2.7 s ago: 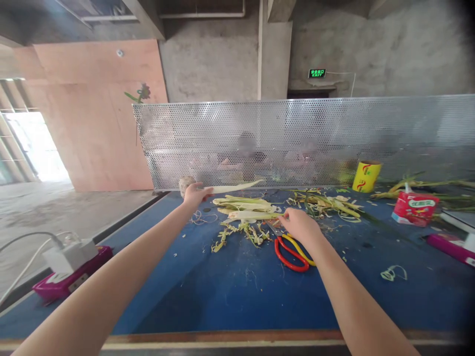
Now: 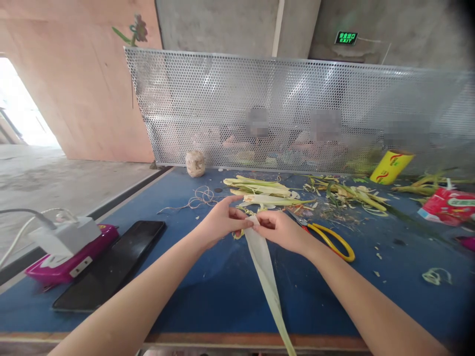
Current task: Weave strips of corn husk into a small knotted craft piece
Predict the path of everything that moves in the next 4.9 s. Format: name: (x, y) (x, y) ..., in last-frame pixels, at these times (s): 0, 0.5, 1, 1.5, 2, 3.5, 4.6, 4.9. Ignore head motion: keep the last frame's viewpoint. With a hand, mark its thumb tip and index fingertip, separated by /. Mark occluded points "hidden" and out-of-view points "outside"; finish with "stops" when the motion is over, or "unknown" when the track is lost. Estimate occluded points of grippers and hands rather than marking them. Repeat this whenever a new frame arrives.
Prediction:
long pale corn husk: (261, 259) (257, 262) (260, 261) (259, 259) (269, 245) (287, 213) (263, 253) (267, 246)
left hand: (257, 224)/(246, 198) (256, 225)/(243, 198) (255, 227)/(246, 199) (252, 226)/(245, 196) (258, 218)/(250, 200) (235, 213)/(248, 187) (263, 235)/(259, 210) (266, 245)/(262, 215)
right hand: (253, 226)/(264, 234) (254, 224)/(255, 230) (258, 228)/(263, 232) (258, 230)/(264, 232) (260, 210)/(267, 222) (291, 184)/(291, 191) (260, 216)/(257, 220) (270, 206)/(265, 209)

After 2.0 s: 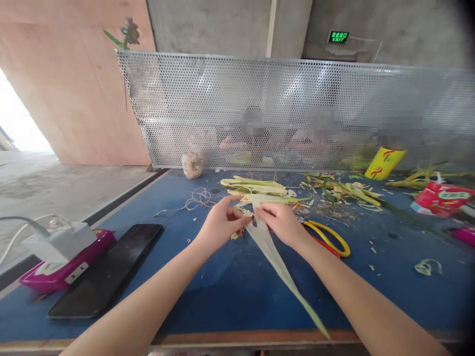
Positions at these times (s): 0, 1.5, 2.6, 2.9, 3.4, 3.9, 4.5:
long pale corn husk: (266, 243) (283, 211) (260, 251) (264, 245) (273, 231) (271, 235) (274, 229)
left hand: (254, 217)/(246, 200) (229, 214)/(243, 187) (259, 234)/(255, 210) (262, 244)/(258, 214) (263, 251)/(262, 223) (267, 240)/(258, 209) (253, 221)/(244, 199)
right hand: (256, 209)/(263, 221) (287, 183)/(287, 190) (256, 215)/(253, 220) (265, 205)/(260, 208) (276, 196)/(273, 197) (263, 209)/(262, 213) (262, 219)/(262, 222)

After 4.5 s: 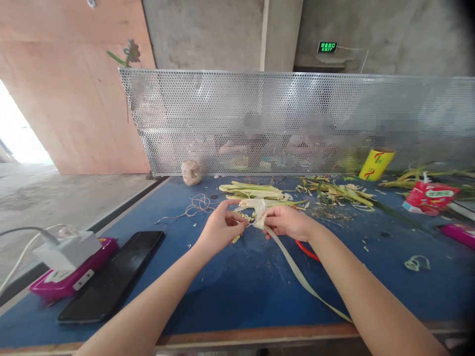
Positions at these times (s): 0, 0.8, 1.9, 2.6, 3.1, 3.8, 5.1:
long pale corn husk: (270, 231) (275, 255) (252, 279) (255, 271) (256, 258) (256, 241) (259, 240)
thin corn husk sliver: hidden (188, 182) (203, 195) (289, 206) (363, 242) stops
left hand: (250, 225)/(242, 204) (192, 182)/(180, 173) (204, 182)/(192, 175) (288, 205)/(294, 197) (341, 190)/(349, 161) (247, 213)/(240, 198) (241, 209)/(230, 194)
right hand: (259, 222)/(259, 226) (253, 228)/(253, 233) (239, 274)/(241, 270) (236, 256)/(236, 256) unknown

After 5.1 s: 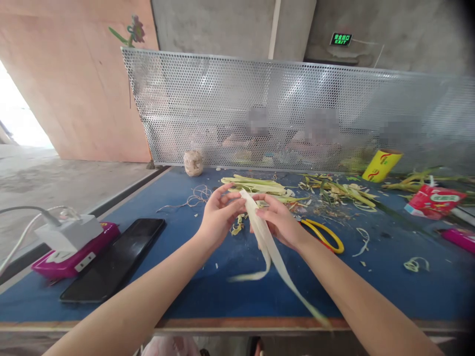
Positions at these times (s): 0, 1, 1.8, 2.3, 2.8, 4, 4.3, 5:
long pale corn husk: (261, 232) (249, 231) (246, 231) (256, 252) (257, 253) stops
left hand: (245, 201)/(234, 185) (229, 195)/(221, 191) (227, 195)/(218, 191) (251, 211)/(243, 198) (253, 214)/(244, 195) (250, 221)/(236, 188) (251, 219)/(234, 189) (248, 219)/(235, 185)
right hand: (254, 211)/(252, 202) (245, 229)/(248, 230) (245, 240)/(249, 249) (247, 216)/(256, 222) (249, 216)/(256, 224) (255, 223)/(258, 224) stops

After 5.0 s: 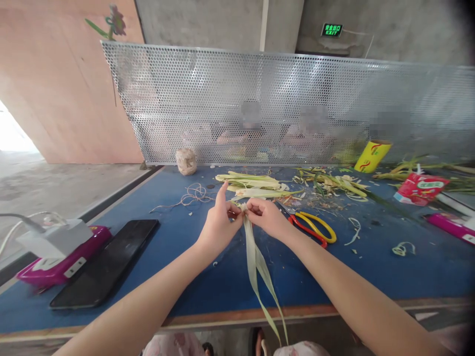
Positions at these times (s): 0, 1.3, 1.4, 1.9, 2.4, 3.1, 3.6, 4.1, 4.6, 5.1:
long pale corn husk: (252, 251) (248, 248) (248, 249) (248, 248) (248, 248) (250, 249) (251, 243) (247, 238) stops
right hand: (248, 215)/(252, 217) (245, 214)/(246, 220) (245, 217)/(245, 222) (244, 215)/(248, 223) (248, 217)/(255, 223) (249, 218)/(258, 222) (250, 213)/(258, 220) (249, 212)/(257, 223) (246, 206)/(250, 212) (246, 208)/(252, 215)

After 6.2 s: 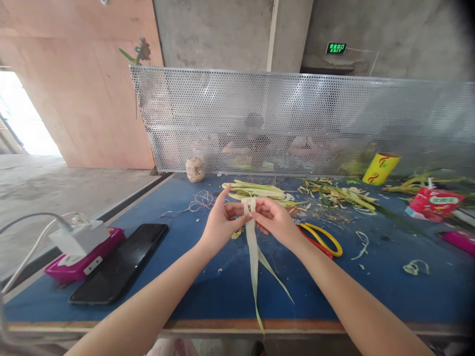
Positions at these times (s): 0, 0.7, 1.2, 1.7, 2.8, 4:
long pale corn husk: (253, 243) (262, 234) (240, 216) (267, 224) (253, 247) (257, 228)
right hand: (251, 213)/(251, 210) (258, 203)/(262, 206) (273, 194)/(279, 197) (264, 202)/(264, 204) (257, 219)/(257, 220) (255, 228)/(258, 224)

